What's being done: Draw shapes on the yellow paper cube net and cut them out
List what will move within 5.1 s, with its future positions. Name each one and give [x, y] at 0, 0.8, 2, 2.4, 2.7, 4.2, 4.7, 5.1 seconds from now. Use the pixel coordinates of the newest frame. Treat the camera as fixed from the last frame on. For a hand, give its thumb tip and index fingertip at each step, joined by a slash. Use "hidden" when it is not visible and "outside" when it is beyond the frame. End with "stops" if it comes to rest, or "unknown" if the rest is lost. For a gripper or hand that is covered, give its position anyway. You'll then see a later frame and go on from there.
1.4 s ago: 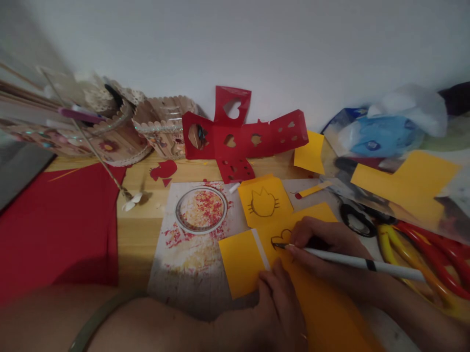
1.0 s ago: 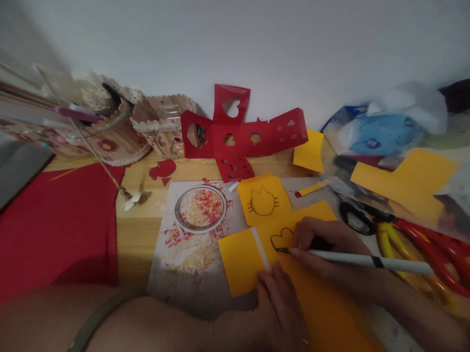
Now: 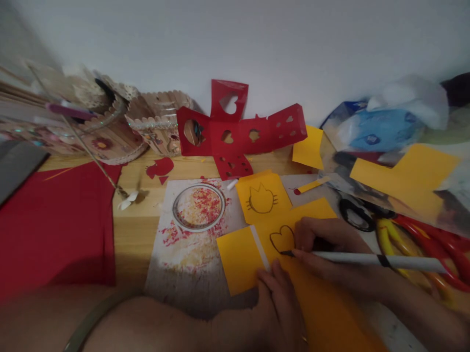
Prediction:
white marker pen: [361, 259] [373, 258] [375, 257] [373, 247] [349, 249] [349, 249] [365, 250] [397, 228]
left hand: [286, 310]/[282, 277] [281, 309]/[283, 282] [279, 318]/[283, 286] [281, 311]/[281, 280] [281, 305]/[280, 278] [289, 315]/[282, 278] [282, 309]/[282, 284] [290, 312]/[289, 279]
right hand: [298, 251]/[318, 259] [306, 254]/[328, 258] [307, 250]/[327, 257] [300, 230]/[322, 241] [285, 235]/[301, 246] [285, 231]/[303, 244] [297, 232]/[318, 245] [316, 206]/[337, 221]

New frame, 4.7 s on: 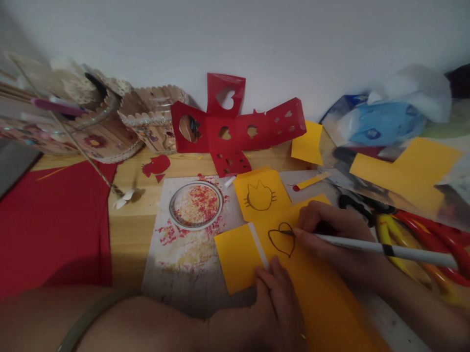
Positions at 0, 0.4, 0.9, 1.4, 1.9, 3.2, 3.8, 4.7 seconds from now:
white marker pen: [366, 246] [398, 223] [410, 204] [363, 209] [425, 211] [465, 220] [383, 234] [372, 250]
yellow paper cube net: [286, 256] [288, 258] [295, 264] [289, 256] [296, 229] [289, 225] [284, 220] [284, 219]
left hand: [281, 306]/[281, 281] [289, 309]/[288, 276] [302, 318]/[293, 282] outside/[281, 275] [293, 294]/[272, 244] [312, 307]/[305, 269] [299, 298]/[299, 270] [296, 291]/[289, 276]
right hand: [296, 228]/[317, 242] [316, 202]/[337, 217] [361, 178]/[345, 175] [337, 197]/[328, 190] [371, 177]/[382, 172] [381, 192]/[380, 214] [303, 233]/[329, 239] [295, 229]/[313, 243]

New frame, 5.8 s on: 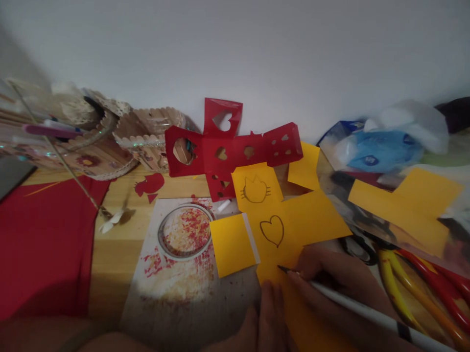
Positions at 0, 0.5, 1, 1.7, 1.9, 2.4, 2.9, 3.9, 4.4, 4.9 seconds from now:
white marker pen: [361, 310] [358, 308] [359, 310] [360, 312] [364, 316] [361, 314] [389, 294] [383, 293] [412, 310] [384, 313]
left hand: [299, 332]/[273, 314] [299, 333]/[275, 314] [301, 334]/[274, 318] [299, 332]/[275, 321] [298, 338]/[275, 320] [297, 339]/[277, 318] [289, 338]/[280, 311] [309, 350]/[294, 333] outside/[290, 325] outside/[286, 320]
right hand: [292, 270]/[309, 291] [293, 269]/[305, 288] [291, 268]/[308, 291] [292, 270]/[315, 293] [295, 271]/[317, 294] [293, 273]/[313, 295] [319, 262]/[346, 284] [300, 262]/[320, 280] [325, 264]/[356, 288] [296, 267]/[318, 288]

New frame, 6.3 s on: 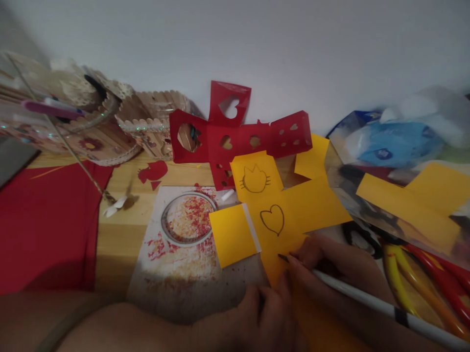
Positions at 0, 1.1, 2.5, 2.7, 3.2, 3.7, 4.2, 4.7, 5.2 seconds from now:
white marker pen: [371, 302] [374, 299] [413, 287] [435, 317] [397, 311] [392, 305] [389, 306] [390, 315] [392, 304]
left hand: [293, 319]/[280, 308] [287, 316]/[280, 309] [290, 321]/[283, 308] [286, 327]/[287, 310] [292, 328]/[286, 308] [291, 322]/[284, 308] stops
right hand: [290, 255]/[310, 279] [290, 256]/[312, 279] [322, 245]/[350, 270] [335, 255]/[367, 284] [305, 258]/[328, 281] [303, 254]/[327, 278] [302, 254]/[322, 279] [303, 265]/[330, 289] [304, 255]/[328, 279]

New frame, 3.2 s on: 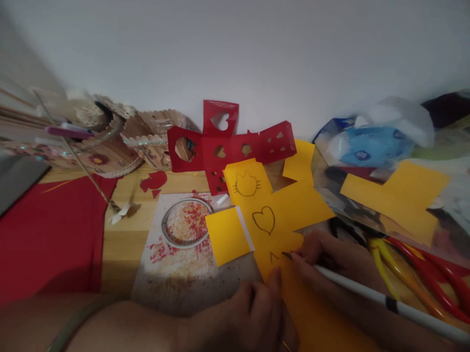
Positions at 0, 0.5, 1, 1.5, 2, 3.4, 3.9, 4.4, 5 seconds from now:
white marker pen: [372, 294] [368, 289] [364, 290] [366, 298] [366, 287] [370, 291] [404, 269] [424, 291] [355, 293]
left hand: [283, 318]/[278, 302] [283, 314]/[277, 302] [281, 313]/[278, 303] [280, 313]/[276, 302] [281, 312]/[276, 302] [282, 314]/[278, 300] [278, 320]/[285, 296] [292, 350]/[284, 315] [287, 348]/[271, 322]
right hand: [294, 253]/[314, 273] [292, 250]/[313, 271] [291, 250]/[309, 272] [292, 261]/[316, 280] [292, 250]/[314, 271] [300, 253]/[324, 275] [317, 231]/[343, 260] [320, 242]/[352, 262] [288, 266]/[296, 279]

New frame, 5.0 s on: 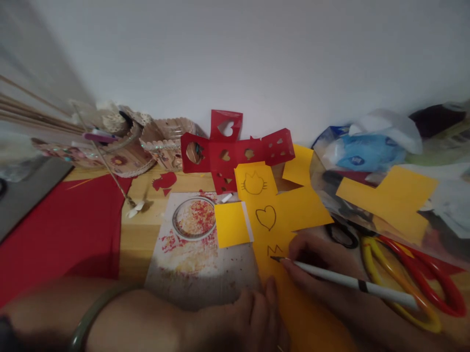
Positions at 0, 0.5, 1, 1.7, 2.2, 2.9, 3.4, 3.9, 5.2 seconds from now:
white marker pen: [343, 280] [342, 291] [351, 298] [341, 294] [345, 294] [349, 296] [343, 294] [344, 298] [363, 283]
left hand: [283, 328]/[270, 308] [280, 322]/[271, 313] [280, 325]/[271, 312] [275, 323]/[270, 309] [276, 328]/[270, 312] [274, 330]/[273, 312] [270, 333]/[274, 309] [279, 331]/[270, 313] [277, 336]/[277, 309]
right hand: [285, 258]/[293, 269] [282, 259]/[296, 279] [284, 264]/[300, 277] [279, 267]/[292, 282] unknown

